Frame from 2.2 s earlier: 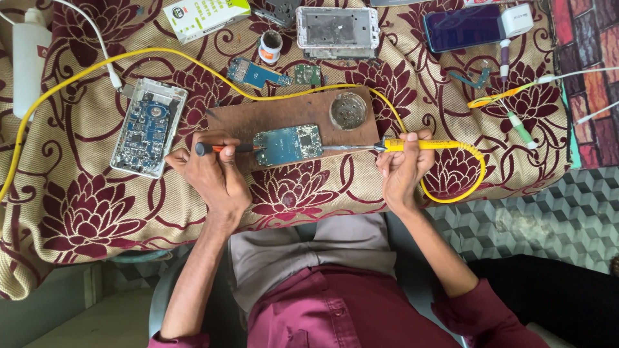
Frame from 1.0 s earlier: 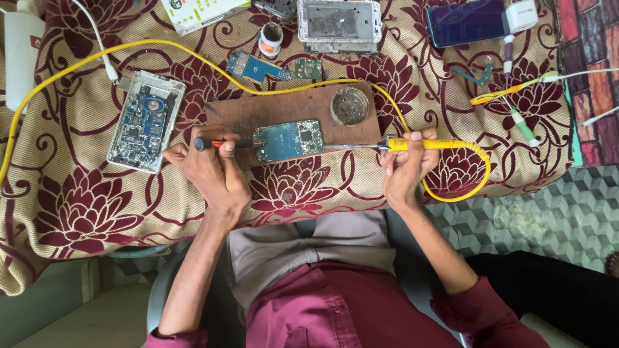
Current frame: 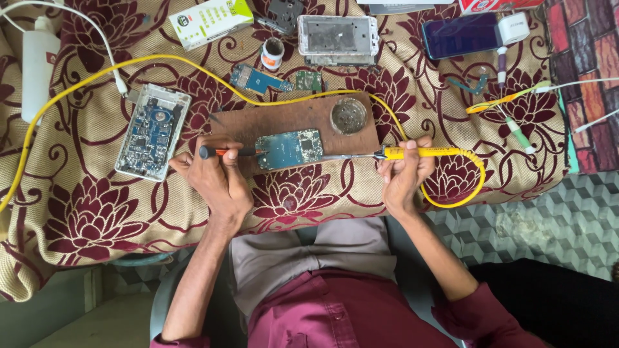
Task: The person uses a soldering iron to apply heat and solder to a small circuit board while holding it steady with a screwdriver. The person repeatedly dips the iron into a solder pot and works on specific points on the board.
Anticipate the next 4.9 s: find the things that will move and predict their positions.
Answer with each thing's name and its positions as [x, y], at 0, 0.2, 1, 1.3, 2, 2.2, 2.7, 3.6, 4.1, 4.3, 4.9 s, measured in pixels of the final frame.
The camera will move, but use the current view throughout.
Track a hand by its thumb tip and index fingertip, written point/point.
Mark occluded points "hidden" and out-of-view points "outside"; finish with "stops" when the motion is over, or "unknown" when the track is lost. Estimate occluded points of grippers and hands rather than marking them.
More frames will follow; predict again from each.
yellow soldering iron: [396, 153] [399, 148] [419, 134] [419, 141] [399, 141] [396, 138] [400, 139] [396, 155] [388, 159] stops
black and orange screwdriver: [222, 152] [221, 152] [221, 150] [222, 148] [220, 150] [219, 149] [219, 151] [222, 153] [230, 151] [232, 154] [248, 162]
left hand: [228, 147]/[235, 148] [225, 148]/[234, 149] [226, 147]/[234, 147] [227, 144]/[234, 146] [225, 147]/[232, 146] [225, 147]/[231, 145] [224, 148]/[230, 147] [227, 149]/[232, 148] [235, 146]/[238, 148] [238, 149]/[239, 152] [251, 152]/[252, 156]
right hand: [412, 143]/[406, 150] [421, 142]/[406, 142] [432, 139]/[429, 132] [433, 146]/[431, 139] [406, 143]/[408, 139] [404, 140]/[406, 137] [409, 138]/[408, 137] [414, 152]/[407, 150] [403, 156]/[395, 154] [406, 155]/[399, 153] [410, 154]/[402, 153]

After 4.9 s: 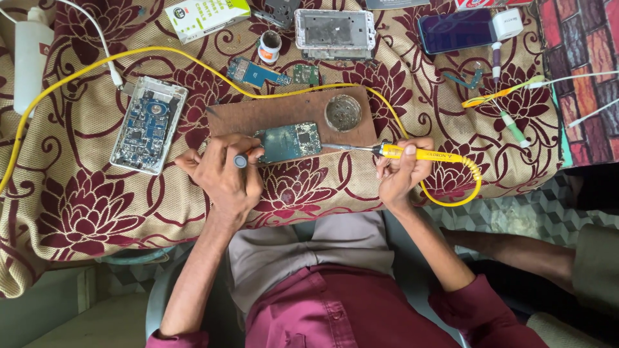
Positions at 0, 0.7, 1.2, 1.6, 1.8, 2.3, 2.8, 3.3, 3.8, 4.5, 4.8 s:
black and orange screwdriver: [248, 156] [250, 157] [249, 128] [248, 123] [246, 124] [241, 127] [231, 159] [233, 151] [231, 147] [234, 155] [234, 156]
left hand: [251, 145]/[252, 150] [257, 145]/[254, 148] [244, 148]/[260, 136] [248, 159]/[260, 148] [248, 158]/[260, 150] [246, 165]/[259, 153] [236, 153]/[230, 150] [231, 149]/[232, 144] [235, 149]/[229, 145] stops
right hand: [411, 148]/[403, 148] [408, 150]/[401, 150] [406, 152]/[401, 150] [402, 148]/[400, 150] [398, 149]/[396, 151] [383, 143]/[389, 150] [408, 154]/[408, 147] [402, 156]/[405, 147] [407, 155]/[404, 147] [400, 160]/[397, 150] [405, 156]/[400, 151]

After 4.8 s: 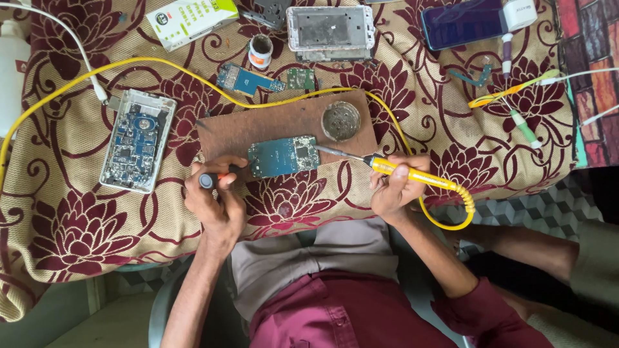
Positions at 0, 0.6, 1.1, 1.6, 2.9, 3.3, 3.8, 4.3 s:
yellow soldering iron: [385, 167] [386, 160] [385, 157] [378, 151] [378, 112] [377, 114] [378, 136] [384, 135]
black and orange screwdriver: [221, 176] [221, 176] [224, 175] [223, 177] [226, 175] [229, 177] [237, 183] [226, 173]
left hand: [223, 171]/[218, 170] [225, 171]/[220, 170] [225, 174]/[224, 167] [225, 172]/[224, 170] [224, 172]/[231, 172] [223, 168]/[227, 168] [233, 167]/[234, 166] [231, 166]/[226, 169]
right hand: [402, 168]/[397, 161] [406, 157]/[397, 156] [404, 153]/[397, 154] [388, 138]/[387, 152] [361, 97]/[373, 119] [372, 98]/[375, 118] [386, 121]/[384, 131] [392, 121]/[386, 130]

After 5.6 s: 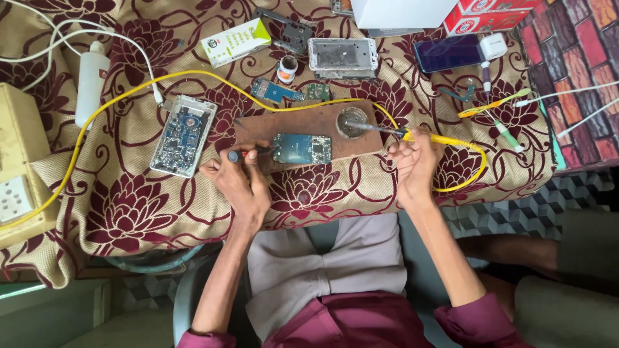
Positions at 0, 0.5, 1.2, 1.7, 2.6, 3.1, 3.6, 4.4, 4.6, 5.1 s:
yellow soldering iron: [416, 136] [420, 128] [409, 128] [409, 123] [395, 148] [392, 160] [399, 156] [393, 156] stops
right hand: [418, 129]/[412, 132] [428, 116]/[427, 131] [414, 116]/[413, 140] [413, 109]/[408, 131] [408, 139]/[397, 143] [404, 157]/[403, 152] [421, 150]/[410, 150] [410, 149]/[405, 149] [409, 149]/[405, 149] [406, 152]/[402, 150]

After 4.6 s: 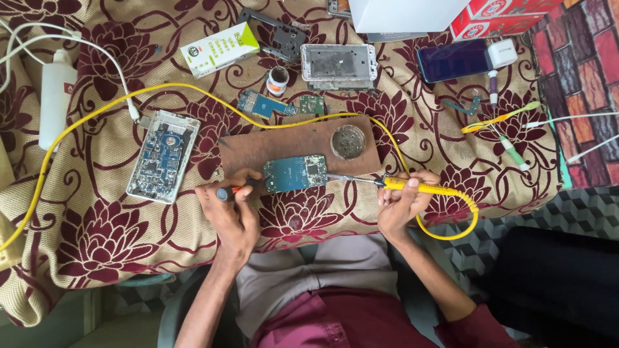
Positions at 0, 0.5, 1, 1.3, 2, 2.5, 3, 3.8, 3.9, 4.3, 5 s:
yellow soldering iron: [396, 184] [393, 183] [385, 186] [381, 185] [380, 172] [380, 169] [381, 170] [379, 155] [377, 155] [378, 155] [388, 156]
right hand: [415, 179]/[411, 176] [411, 182]/[407, 177] [397, 186]/[398, 184] [389, 182]/[397, 182] [378, 159]/[390, 180] [374, 165]/[385, 172] [380, 155]/[391, 174] [376, 154]/[376, 156] [377, 149]/[375, 155] [377, 145]/[377, 154] [395, 144]/[385, 155]

